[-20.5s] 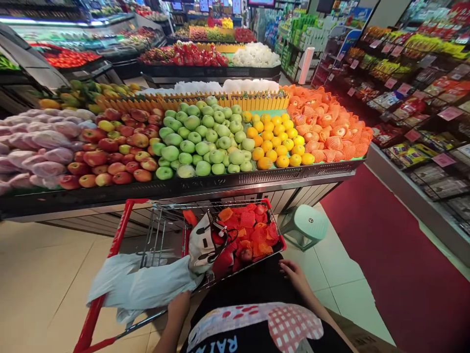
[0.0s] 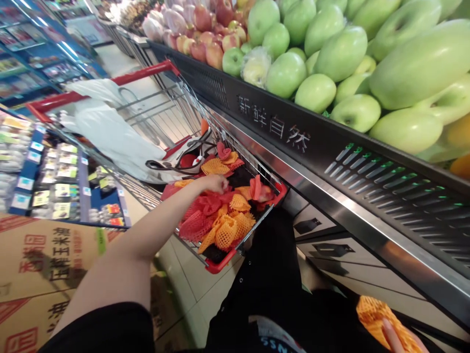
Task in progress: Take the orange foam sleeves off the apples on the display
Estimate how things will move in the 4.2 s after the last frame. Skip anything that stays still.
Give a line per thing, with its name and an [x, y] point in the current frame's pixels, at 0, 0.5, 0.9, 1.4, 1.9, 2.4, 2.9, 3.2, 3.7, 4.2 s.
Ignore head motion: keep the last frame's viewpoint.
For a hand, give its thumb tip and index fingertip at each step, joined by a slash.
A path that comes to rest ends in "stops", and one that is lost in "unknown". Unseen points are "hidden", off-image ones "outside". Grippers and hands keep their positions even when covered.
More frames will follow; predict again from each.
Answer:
orange foam sleeve: hidden hidden hidden [363, 311] [358, 330] [373, 352] [375, 352] [372, 345] [364, 332] [357, 319]
left hand: [225, 196]/[225, 194] [233, 161]/[230, 153] [229, 173]/[228, 164] [228, 195]/[232, 182] [241, 280]/[244, 273] [249, 272]/[242, 259] unknown

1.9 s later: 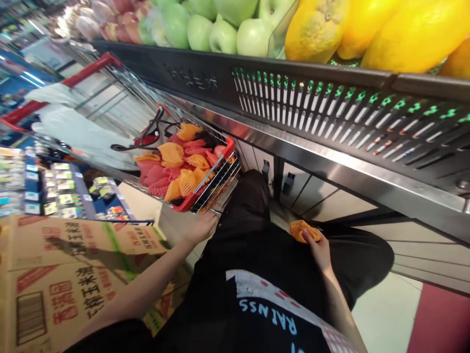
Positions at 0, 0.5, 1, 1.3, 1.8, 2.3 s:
orange foam sleeve: [303, 231] [311, 240] [313, 240] [313, 237] [309, 232] [307, 227]
left hand: [213, 221]/[218, 218] [224, 219]/[218, 212] unknown
right hand: [303, 231]/[304, 230] [311, 240]/[310, 237] [314, 239]/[311, 236] [314, 236]/[311, 233] [309, 230]/[309, 228] [307, 224]/[308, 225]

